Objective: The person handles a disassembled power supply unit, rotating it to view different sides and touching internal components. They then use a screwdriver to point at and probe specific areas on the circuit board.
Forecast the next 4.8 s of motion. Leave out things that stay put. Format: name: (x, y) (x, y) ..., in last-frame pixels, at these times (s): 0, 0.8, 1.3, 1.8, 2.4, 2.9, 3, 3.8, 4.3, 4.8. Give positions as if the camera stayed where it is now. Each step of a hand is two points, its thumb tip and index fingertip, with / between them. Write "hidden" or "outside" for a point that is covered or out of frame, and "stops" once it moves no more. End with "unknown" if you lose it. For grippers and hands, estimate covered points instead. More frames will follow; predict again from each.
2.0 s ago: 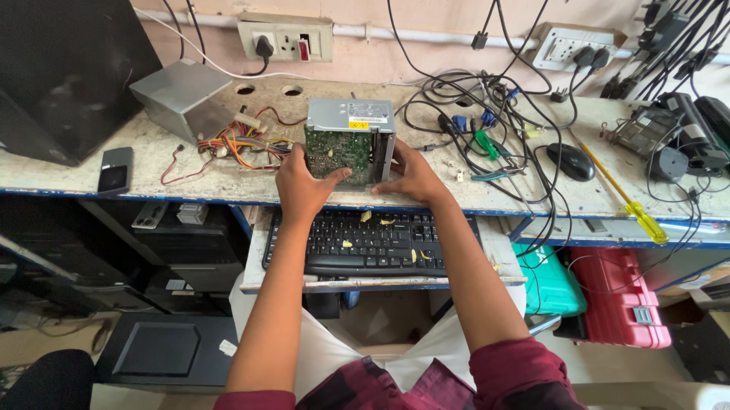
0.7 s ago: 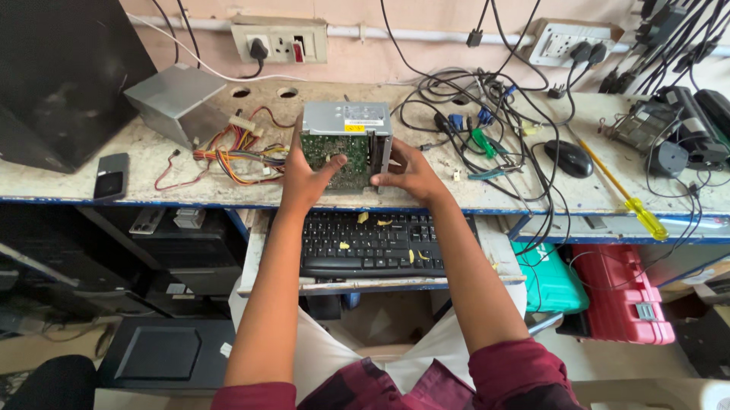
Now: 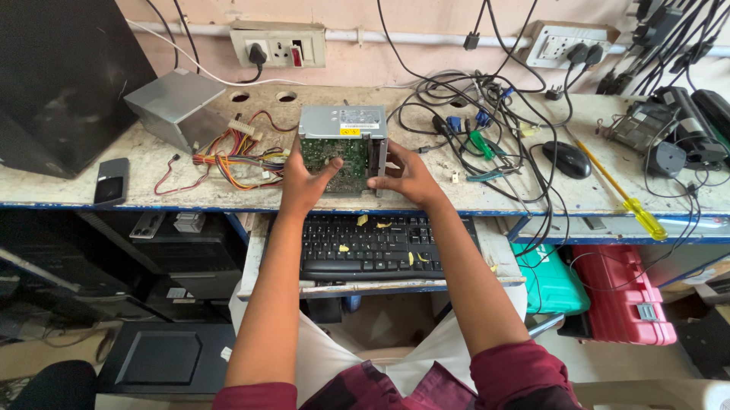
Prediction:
open power supply unit with green circuit board: (342, 146) (343, 145) (343, 144) (341, 137) (339, 134) (334, 132) (334, 131) (346, 137) stops
long yellow screwdriver: (614, 184) (614, 184) (614, 184) (614, 184) (614, 184) (614, 184) (614, 184) (635, 182) (396, 199) (352, 205)
left hand: (347, 161)/(319, 126) (287, 148)/(306, 125) (306, 156)/(306, 121) (313, 150)/(298, 118) (322, 149)/(293, 119) (324, 148)/(290, 115) (322, 148)/(288, 115) (314, 162)/(287, 133) (361, 212)/(372, 197) (380, 230)/(390, 231)
right hand: (369, 187)/(374, 142) (366, 187)/(371, 141) (364, 187)/(376, 134) (368, 177)/(374, 143) (366, 171)/(385, 159) (431, 158)/(435, 161) (501, 166)/(506, 159) (598, 233)/(584, 243) (412, 243)/(415, 235) (400, 262)/(397, 238)

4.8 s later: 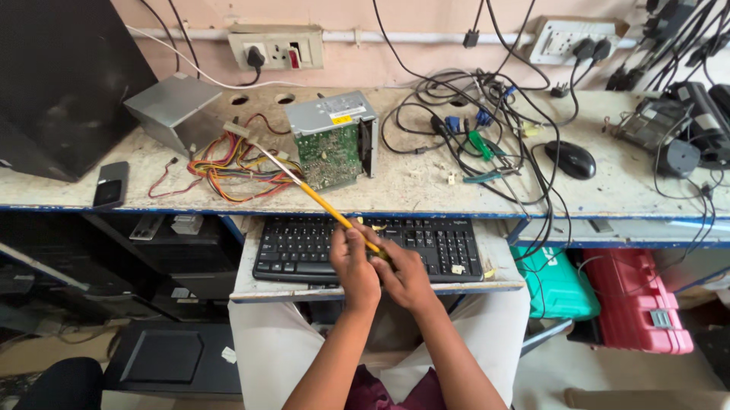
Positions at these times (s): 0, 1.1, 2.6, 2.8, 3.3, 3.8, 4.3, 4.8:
long yellow screwdriver: (325, 205) (269, 223) (354, 231) (353, 236) (349, 239) (349, 245) (338, 253) (334, 268)
left hand: (352, 231)/(364, 231) (297, 264)/(312, 281) (331, 221)/(325, 238) (327, 222)/(319, 242) (323, 225)/(316, 244) (322, 229)/(313, 247) (311, 232)/(304, 250) (321, 247)/(307, 263)
right hand: (376, 262)/(373, 239) (336, 323)/(327, 318) (423, 243)/(428, 232) (439, 232)/(441, 220) (410, 250)/(417, 235) (404, 256)/(411, 241) (382, 272)/(386, 254) (355, 286)/(360, 280)

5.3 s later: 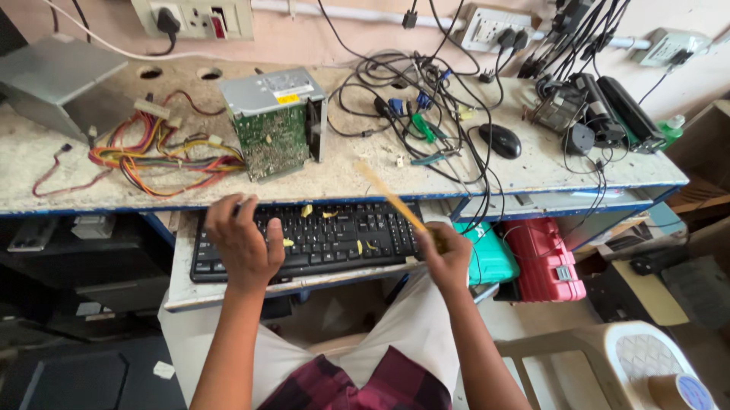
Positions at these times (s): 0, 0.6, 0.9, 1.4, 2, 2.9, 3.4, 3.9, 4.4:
long yellow screwdriver: (394, 200) (412, 99) (396, 105) (402, 102) (381, 110) (403, 97) (397, 104) (393, 104) (411, 112)
left hand: (275, 219)/(257, 199) (293, 216)/(290, 207) (288, 215)/(285, 208) (290, 215)/(288, 209) (290, 217)/(289, 211) (291, 216)/(290, 211) (292, 215)/(291, 210) (302, 208)/(299, 202) (372, 174)/(371, 162)
right hand: (417, 230)/(420, 228) (414, 160)/(427, 161) (400, 169)/(411, 158) (403, 171)/(412, 157) (402, 166)/(407, 162) (409, 161)/(418, 164) (402, 170)/(408, 166) (403, 165)/(413, 164) (401, 163)/(406, 165)

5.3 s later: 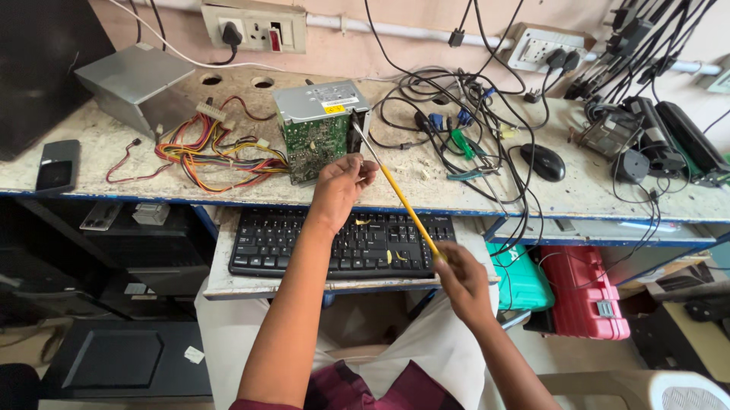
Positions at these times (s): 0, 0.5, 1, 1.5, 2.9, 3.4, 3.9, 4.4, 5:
open power supply unit with green circuit board: (321, 129) (321, 129) (321, 129) (321, 129) (321, 129) (335, 127) stops
long yellow screwdriver: (408, 208) (425, 240) (426, 240) (441, 238) (421, 205) (426, 204) stops
left hand: (357, 160)/(364, 162) (360, 160)/(367, 164) (362, 161)/(368, 163) (370, 157)/(376, 164) (366, 165)/(370, 166) (302, 148)/(293, 140) (310, 154)/(302, 148) stops
right hand: (437, 262)/(435, 247) (457, 291)/(457, 274) (458, 290)/(459, 273) (473, 287)/(482, 271) (443, 261)/(454, 243) (451, 260)/(462, 241) (453, 257)/(462, 238) (460, 257)/(471, 240) (460, 258)/(470, 240)

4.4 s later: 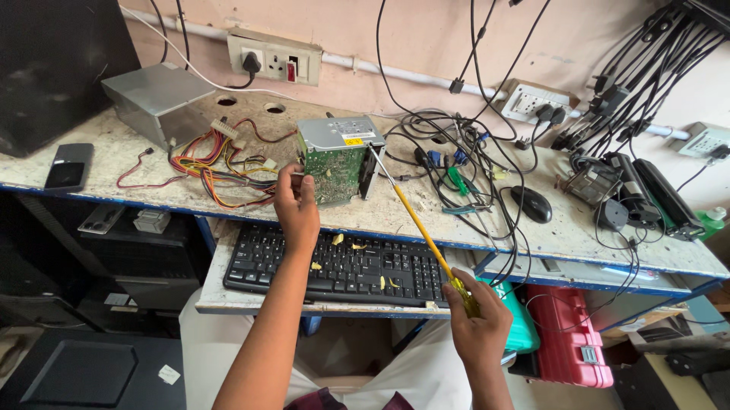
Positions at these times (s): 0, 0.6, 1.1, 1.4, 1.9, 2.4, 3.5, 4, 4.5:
long yellow screwdriver: (423, 231) (422, 231) (423, 229) (429, 227) (426, 226) (426, 226) (425, 218) (429, 214) (426, 212)
right hand: (447, 287)/(458, 270) (446, 287)/(457, 270) (446, 287)/(464, 270) (460, 281)/(479, 272) (457, 278)/(479, 276) (453, 278)/(478, 276) (452, 267)/(479, 265) (464, 259)/(483, 260) (454, 262)/(476, 258)

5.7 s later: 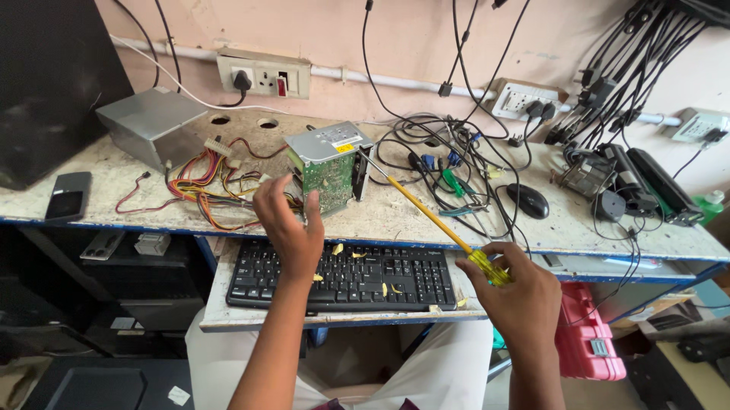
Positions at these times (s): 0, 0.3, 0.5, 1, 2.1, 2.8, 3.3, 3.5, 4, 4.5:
long yellow screwdriver: (430, 215) (434, 215) (437, 213) (439, 211) (430, 217) (432, 219) (454, 236) (485, 229) (466, 230) (449, 237)
left hand: (314, 191)/(288, 174) (339, 145)/(287, 120) (328, 143)/(290, 126) (316, 138)/(292, 123) (313, 139)/(289, 128) (312, 140)/(292, 132) (308, 165)/(282, 156) (381, 213)/(378, 207) (438, 210)/(437, 205) (425, 196)/(421, 192)
right hand: (460, 263)/(488, 251) (465, 262)/(494, 250) (469, 258)/(497, 245) (478, 251)/(500, 248) (477, 255)/(482, 255) (462, 263)/(474, 250) (475, 275)/(486, 270) (505, 277)/(513, 272) (474, 282)/(473, 273) (465, 287)/(465, 277)

